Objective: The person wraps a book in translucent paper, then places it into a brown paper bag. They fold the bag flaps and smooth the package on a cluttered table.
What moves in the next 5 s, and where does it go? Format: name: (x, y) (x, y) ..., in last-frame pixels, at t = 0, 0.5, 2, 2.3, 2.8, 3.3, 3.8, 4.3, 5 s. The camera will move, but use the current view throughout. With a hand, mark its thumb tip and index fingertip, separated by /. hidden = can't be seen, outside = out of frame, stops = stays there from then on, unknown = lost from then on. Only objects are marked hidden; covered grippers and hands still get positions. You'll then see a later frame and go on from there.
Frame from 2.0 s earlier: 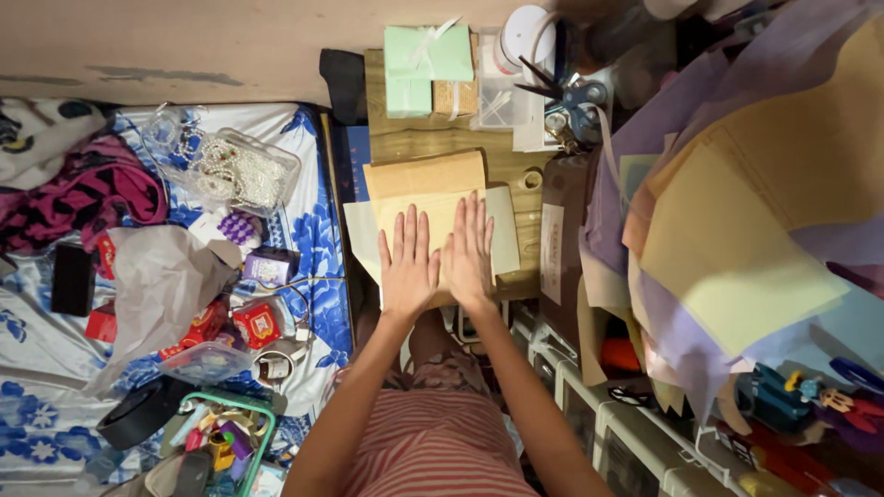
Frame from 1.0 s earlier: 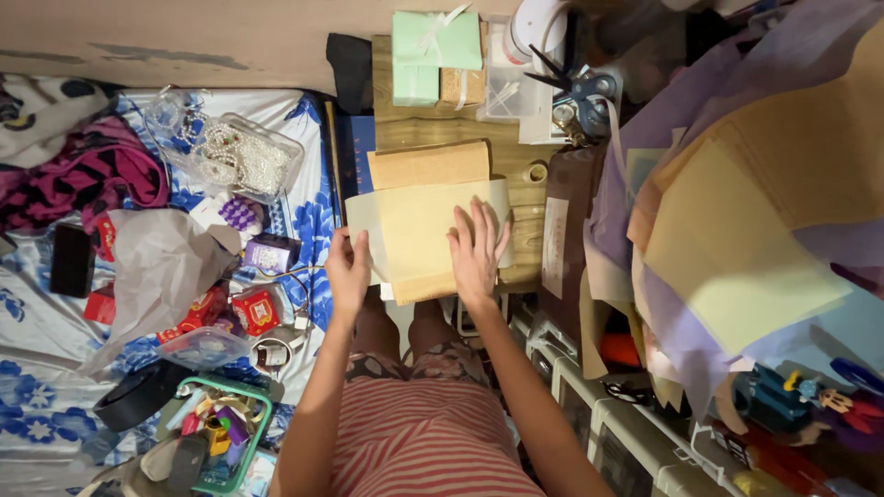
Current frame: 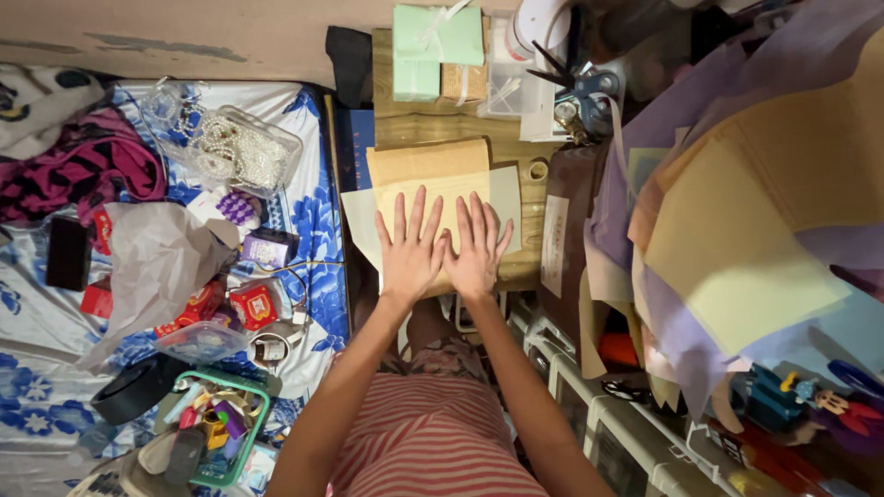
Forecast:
left hand: (446, 236)/(439, 198) (442, 238)/(438, 200) (413, 248)/(384, 221) (410, 247)/(384, 219) (394, 229)/(379, 216) (393, 229)/(358, 202) (391, 222)/(379, 203) (389, 234)/(384, 223) (395, 228)/(391, 229)
right hand: (448, 234)/(462, 201) (454, 235)/(462, 191) (452, 207)/(469, 171) (455, 205)/(470, 170) stops

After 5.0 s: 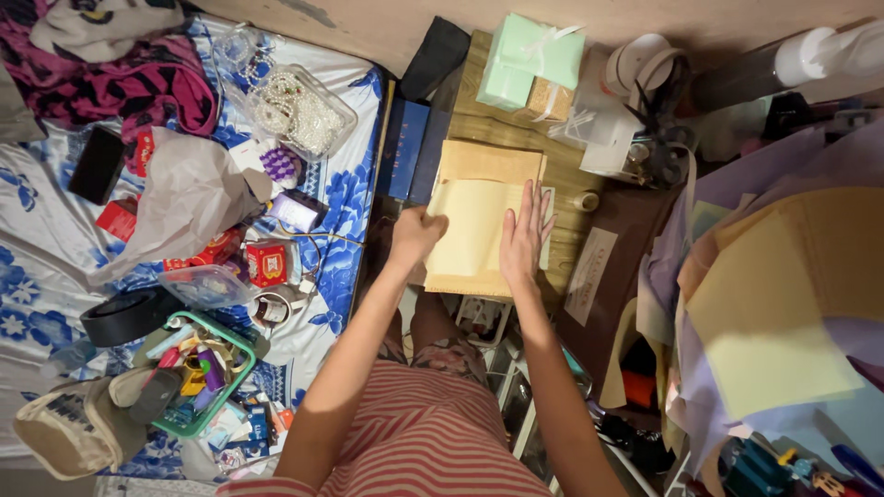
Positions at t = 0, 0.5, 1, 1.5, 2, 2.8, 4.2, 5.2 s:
translucent pale yellow paper sheet: (478, 229) (474, 225) (455, 218) (456, 217) (462, 216) (464, 216) (463, 215) (461, 226)
flat brown paper package: (485, 220) (479, 215) (458, 209) (457, 208) (457, 209) (460, 209) (460, 210) (465, 216)
left hand: (444, 220)/(437, 221) (427, 211)/(431, 214) (400, 203)/(409, 202) (407, 206)/(418, 201) (422, 209)/(427, 207) (421, 203)/(428, 208) (444, 221)/(426, 218) (458, 226)/(424, 219)
right hand: (511, 211)/(531, 182) (505, 208)/(528, 180) (483, 203)/(506, 176) stops

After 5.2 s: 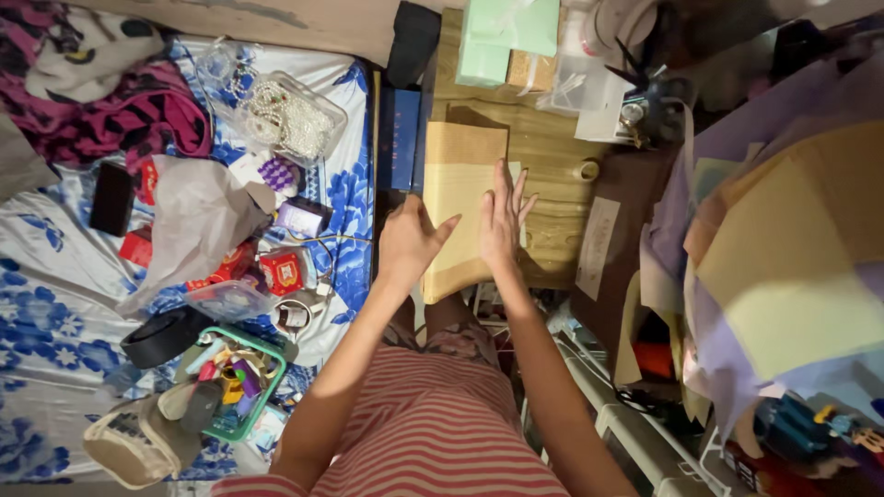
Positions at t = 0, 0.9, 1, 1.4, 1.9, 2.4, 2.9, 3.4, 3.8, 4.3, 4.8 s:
translucent pale yellow paper sheet: (463, 218) (450, 214) (449, 223) (418, 238) (415, 254) (415, 262) (407, 259) (403, 245) stops
flat brown paper package: (463, 210) (451, 210) (449, 216) (415, 226) (405, 238) (403, 245) (391, 244) (386, 229) (384, 223) (391, 224) (394, 222)
left hand: (457, 221)/(422, 217) (440, 218)/(439, 206) (434, 224)/(434, 211) (390, 244)/(395, 224) (378, 257)/(387, 238) (378, 267)/(384, 243) (364, 259)/(386, 247) (361, 249)/(381, 236) (360, 248)/(377, 234) (366, 249)/(380, 232) (372, 247)/(386, 230)
right hand: (488, 195)/(501, 165) (476, 197)/(498, 164) (489, 197)/(518, 166) (537, 225)/(496, 221) (511, 244)/(490, 220) (484, 263)/(478, 239) (524, 256)/(460, 244) (479, 283)/(467, 294) (480, 243)/(462, 228) (481, 236)/(468, 229) (485, 241)/(469, 237)

